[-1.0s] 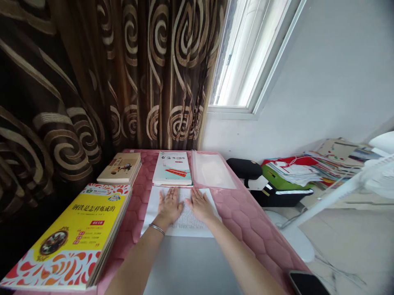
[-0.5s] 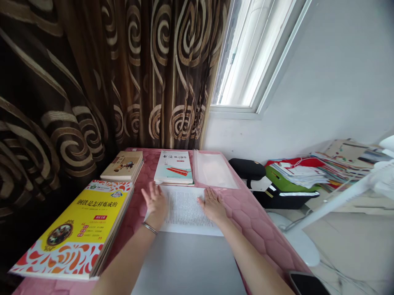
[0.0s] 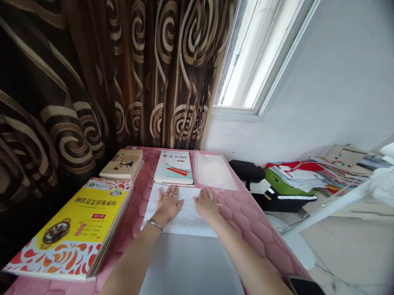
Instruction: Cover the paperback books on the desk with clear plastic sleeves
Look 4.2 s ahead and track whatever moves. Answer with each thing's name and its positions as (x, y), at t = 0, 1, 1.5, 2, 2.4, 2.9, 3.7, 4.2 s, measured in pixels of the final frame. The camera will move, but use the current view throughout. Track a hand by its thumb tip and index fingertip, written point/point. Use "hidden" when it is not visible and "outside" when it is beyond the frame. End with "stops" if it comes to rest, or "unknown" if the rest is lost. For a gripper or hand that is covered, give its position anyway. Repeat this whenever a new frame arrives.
left hand: (181, 200)/(177, 188) (158, 217)/(155, 205) (164, 227)/(160, 212) (164, 228)/(161, 212) (164, 226)/(161, 213) stops
right hand: (193, 198)/(198, 190) (200, 198)/(205, 191) (149, 203)/(160, 195) (153, 185)/(161, 187) (148, 205)/(156, 202) (151, 190)/(160, 189) (147, 205)/(158, 201) (153, 184)/(160, 186)

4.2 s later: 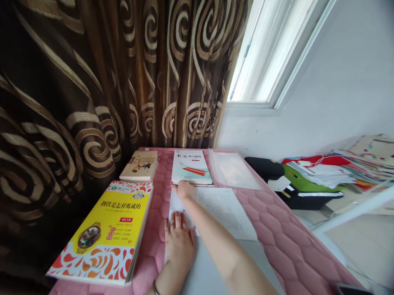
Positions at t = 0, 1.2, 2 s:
left hand: (188, 228)/(183, 214) (220, 231)/(214, 214) (252, 228)/(240, 211)
right hand: (172, 185)/(179, 187) (232, 213)/(224, 205) (232, 190)/(239, 195)

